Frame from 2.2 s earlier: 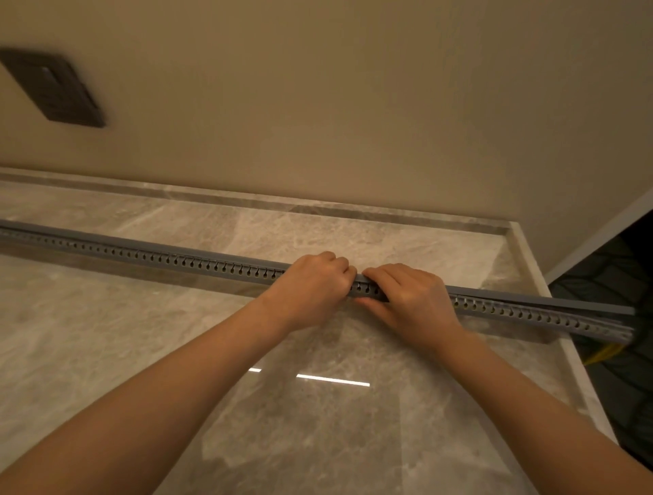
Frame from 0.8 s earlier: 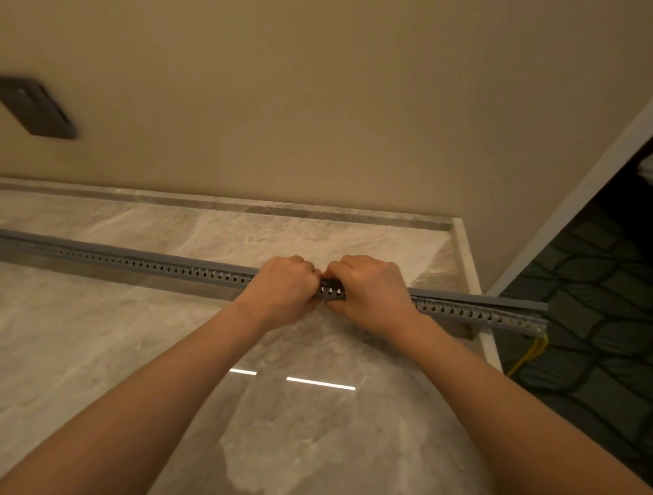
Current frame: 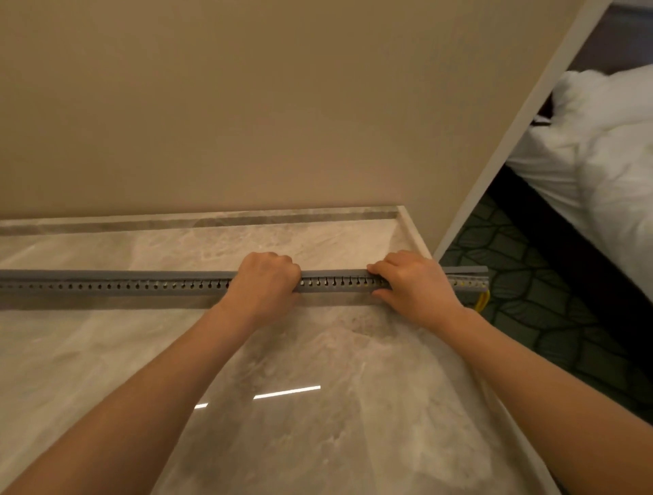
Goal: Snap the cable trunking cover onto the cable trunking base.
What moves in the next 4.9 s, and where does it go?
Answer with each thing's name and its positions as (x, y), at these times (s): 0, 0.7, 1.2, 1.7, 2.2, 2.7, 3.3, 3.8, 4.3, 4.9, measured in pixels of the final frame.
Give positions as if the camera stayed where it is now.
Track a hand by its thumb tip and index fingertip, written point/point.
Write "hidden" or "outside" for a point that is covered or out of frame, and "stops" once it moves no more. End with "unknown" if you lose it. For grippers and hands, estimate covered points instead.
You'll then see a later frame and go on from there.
gray cable trunking cover: (204, 275) (203, 277) (227, 277) (235, 278) (242, 285) (255, 279) (253, 272) (252, 250) (259, 248) (264, 257)
gray slotted cable trunking base: (204, 286) (204, 288) (228, 288) (236, 289) (244, 298) (256, 293) (254, 285) (253, 263) (260, 260) (265, 269)
left hand: (301, 277)/(292, 270) (319, 308)/(321, 287) (334, 306)/(333, 286) (334, 305)/(333, 285) (378, 287)/(355, 277) (402, 285)/(391, 280) (403, 273)/(391, 261) (394, 253)/(382, 242) (348, 279)/(357, 248) (357, 277)/(365, 252)
right hand: (378, 297)/(377, 274) (353, 296)/(355, 276) (374, 293)/(370, 272) (419, 293)/(421, 272) (422, 299)/(429, 282) (427, 286)/(429, 271) (423, 285)/(422, 269) (413, 262)/(415, 248) (407, 248)/(410, 240) (423, 234)/(429, 258)

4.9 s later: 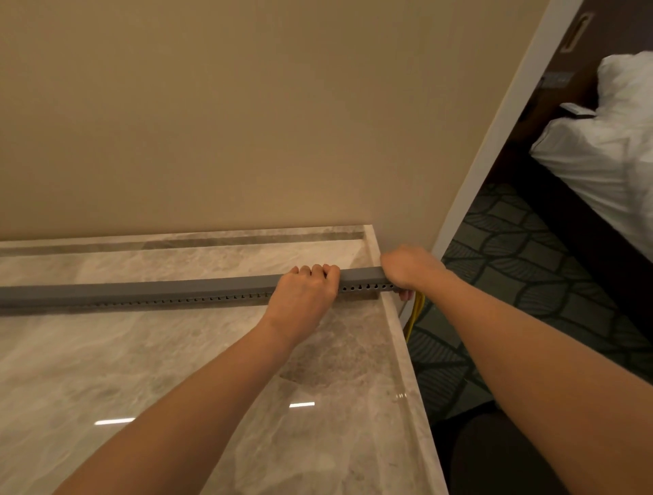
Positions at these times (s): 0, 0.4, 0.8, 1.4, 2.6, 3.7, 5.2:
gray cable trunking cover: (194, 287) (209, 283) (217, 290) (229, 291) (235, 300) (217, 299) (160, 279)
gray slotted cable trunking base: (194, 300) (209, 297) (218, 304) (229, 305) (234, 314) (217, 312) (156, 292)
left hand: (302, 308)/(313, 280) (349, 245)/(343, 271) (366, 263)/(363, 270) (368, 262)/(364, 267) (374, 253)/(368, 273) (340, 252)/(334, 268) (250, 268)/(246, 255)
right hand: (386, 259)/(391, 287) (394, 267)/(391, 275) (380, 262)/(386, 287) (383, 261)/(385, 267) (377, 257)/(381, 265) (382, 248)/(389, 269) (325, 270)/(301, 251)

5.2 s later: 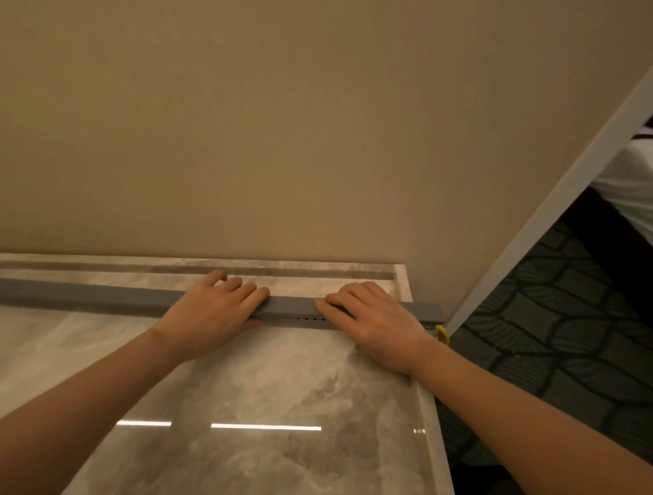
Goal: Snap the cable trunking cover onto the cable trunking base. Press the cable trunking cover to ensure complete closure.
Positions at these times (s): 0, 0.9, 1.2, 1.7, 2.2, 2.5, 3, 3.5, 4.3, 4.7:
gray cable trunking cover: (168, 299) (155, 268) (133, 254) (133, 254) (133, 254) (133, 254) (72, 268) (94, 278) (96, 261) (93, 255)
gray slotted cable trunking base: (163, 312) (158, 284) (135, 267) (135, 267) (135, 267) (135, 267) (73, 281) (92, 294) (95, 275) (91, 270)
left hand: (263, 309)/(259, 292) (247, 294)/(246, 257) (187, 355)/(173, 306) unknown
right hand: (348, 317)/(322, 295) (338, 283)/(323, 260) (280, 321)/(277, 285) outside outside outside outside outside outside outside

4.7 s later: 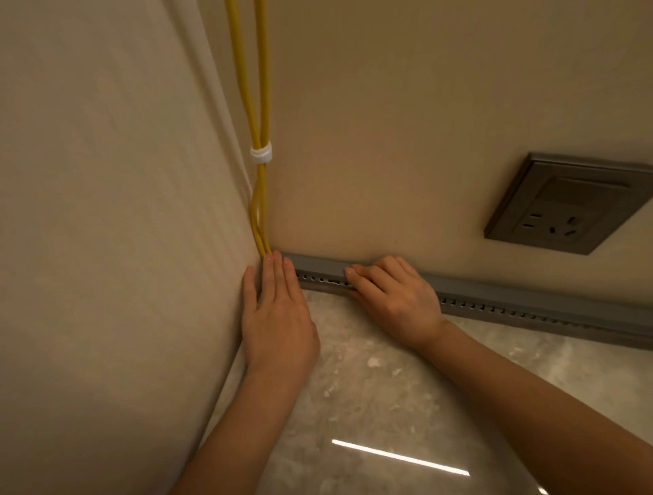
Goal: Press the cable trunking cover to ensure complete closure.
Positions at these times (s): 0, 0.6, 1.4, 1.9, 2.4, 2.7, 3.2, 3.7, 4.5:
gray cable trunking cover: (469, 289) (468, 286) (493, 287) (499, 285) (510, 287) (513, 288) (509, 286) (529, 285) (532, 284)
gray slotted cable trunking base: (467, 305) (467, 302) (493, 302) (499, 301) (509, 303) (512, 303) (508, 300) (527, 300) (531, 300)
left hand: (310, 302)/(284, 245) (331, 278)/(349, 293) (354, 265)/(356, 284) (356, 262)/(364, 287) (424, 269)/(440, 297) (445, 273)/(470, 302) (446, 276)/(462, 295) (446, 278)/(455, 293) (502, 279)/(529, 309)
right hand: (356, 277)/(354, 265) (365, 287)/(351, 272) (495, 287)/(462, 305) (464, 280)/(462, 291) (461, 279)/(466, 289) (461, 280)/(460, 296) (483, 282)/(488, 306) (555, 292)/(544, 310) (550, 308)/(559, 304)

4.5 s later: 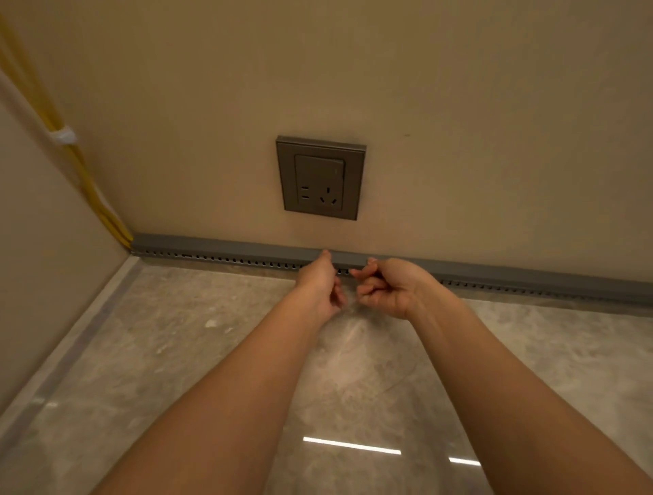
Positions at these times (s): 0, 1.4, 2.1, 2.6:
gray cable trunking cover: (408, 265) (435, 268) (432, 267) (441, 269)
gray slotted cable trunking base: (408, 280) (432, 281) (430, 281) (440, 283)
left hand: (328, 250)/(338, 271) (341, 256)/(359, 272) (401, 274)/(418, 279) (401, 271)/(416, 279)
right hand: (365, 272)/(360, 265) (440, 270)/(438, 278) (437, 271)/(439, 277) (467, 268)/(460, 290)

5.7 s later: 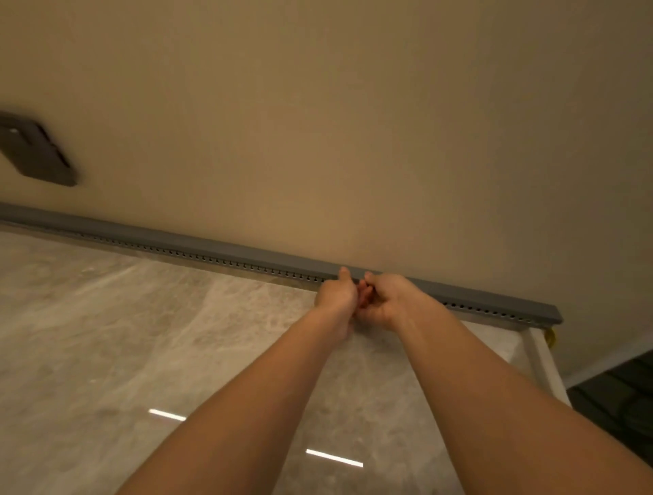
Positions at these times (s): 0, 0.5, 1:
gray cable trunking cover: (260, 256) (286, 261) (296, 264)
gray slotted cable trunking base: (258, 269) (284, 274) (294, 276)
left hand: (337, 270)/(359, 290) (348, 278)/(357, 289) (347, 281)/(354, 287)
right hand: (362, 276)/(360, 280) (369, 276)/(365, 290) (466, 295)/(460, 306)

